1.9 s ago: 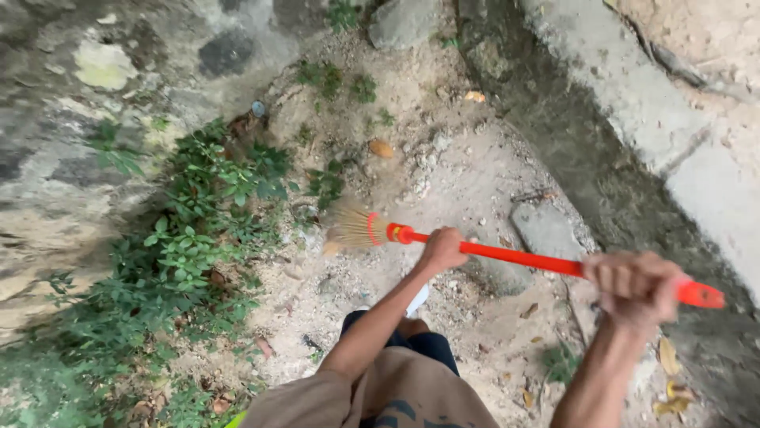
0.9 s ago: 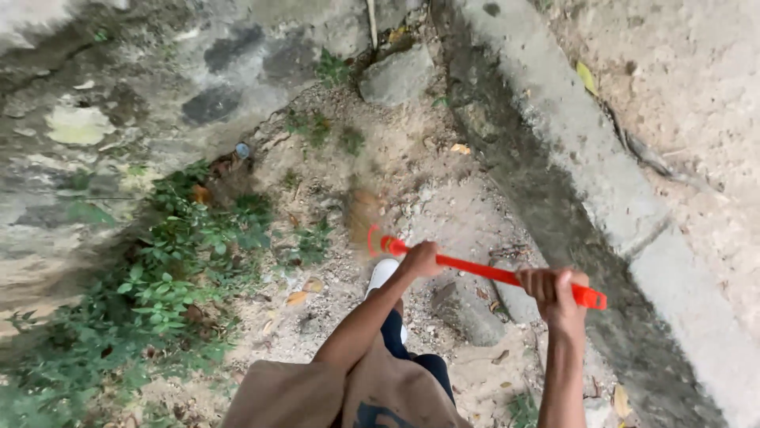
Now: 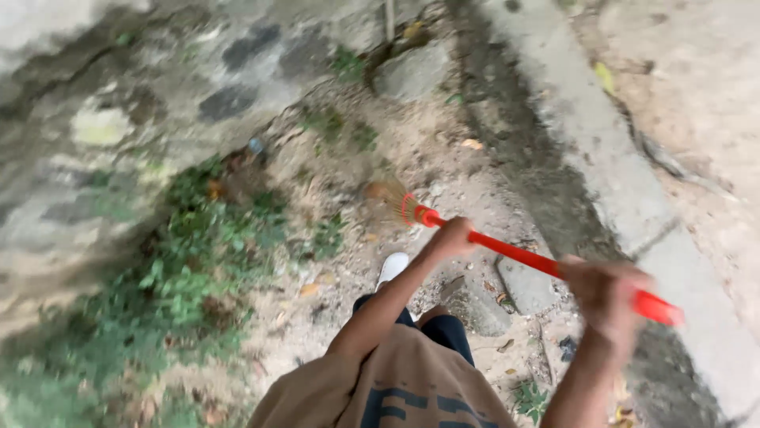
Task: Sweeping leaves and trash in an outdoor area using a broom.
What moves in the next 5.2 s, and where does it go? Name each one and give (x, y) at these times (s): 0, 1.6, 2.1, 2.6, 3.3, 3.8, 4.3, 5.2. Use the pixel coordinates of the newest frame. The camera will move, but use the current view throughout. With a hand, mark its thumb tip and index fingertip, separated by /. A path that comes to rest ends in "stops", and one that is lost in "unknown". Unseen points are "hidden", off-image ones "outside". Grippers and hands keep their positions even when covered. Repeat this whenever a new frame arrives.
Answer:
straw broom with red handle: (499, 246) outside outside outside outside outside outside outside
orange-brown dry leaf: (378, 190) hidden (627, 37) (516, 126) (516, 126) (516, 126) (516, 126) hidden
yellow-green leaf: (604, 78) (604, 78) hidden hidden outside outside outside hidden
left hand: (473, 244)/(469, 242) outside outside outside outside (695, 160)/(683, 152) outside/(759, 105) outside
right hand: (617, 280)/(585, 292) outside outside outside unknown

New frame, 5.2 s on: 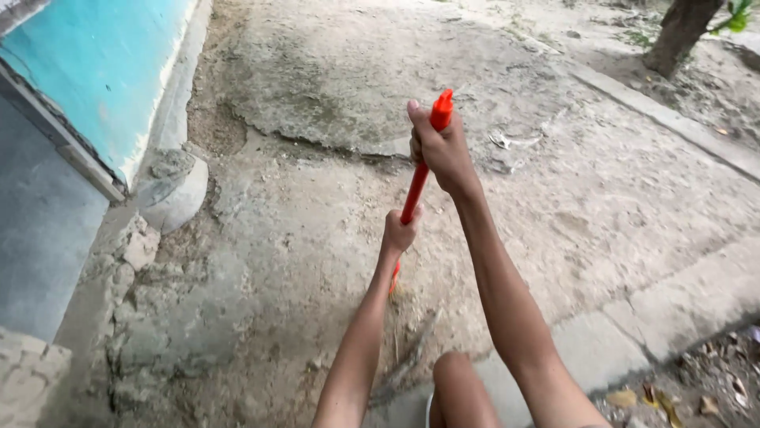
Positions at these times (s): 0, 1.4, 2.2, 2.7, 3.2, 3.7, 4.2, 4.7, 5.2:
straw broom with red handle: (412, 202) (340, 127) (344, 130) (373, 130) (487, 141) (568, 118) (673, 90) (731, 61) outside
left hand: (420, 210)/(409, 230) (367, 109)/(364, 100) (370, 120)/(369, 114) (398, 117)/(397, 117) (489, 166)/(478, 178) (563, 156)/(540, 169) (653, 121)/(626, 131) (695, 98)/(676, 103) outside/(750, 74)
right hand: (410, 109)/(420, 143) (319, 50)/(333, 69) (323, 44)/(336, 64) (368, 48)/(381, 69) (518, 58)/(517, 82) (637, 38)/(633, 53) outside/(757, 45) outside outside

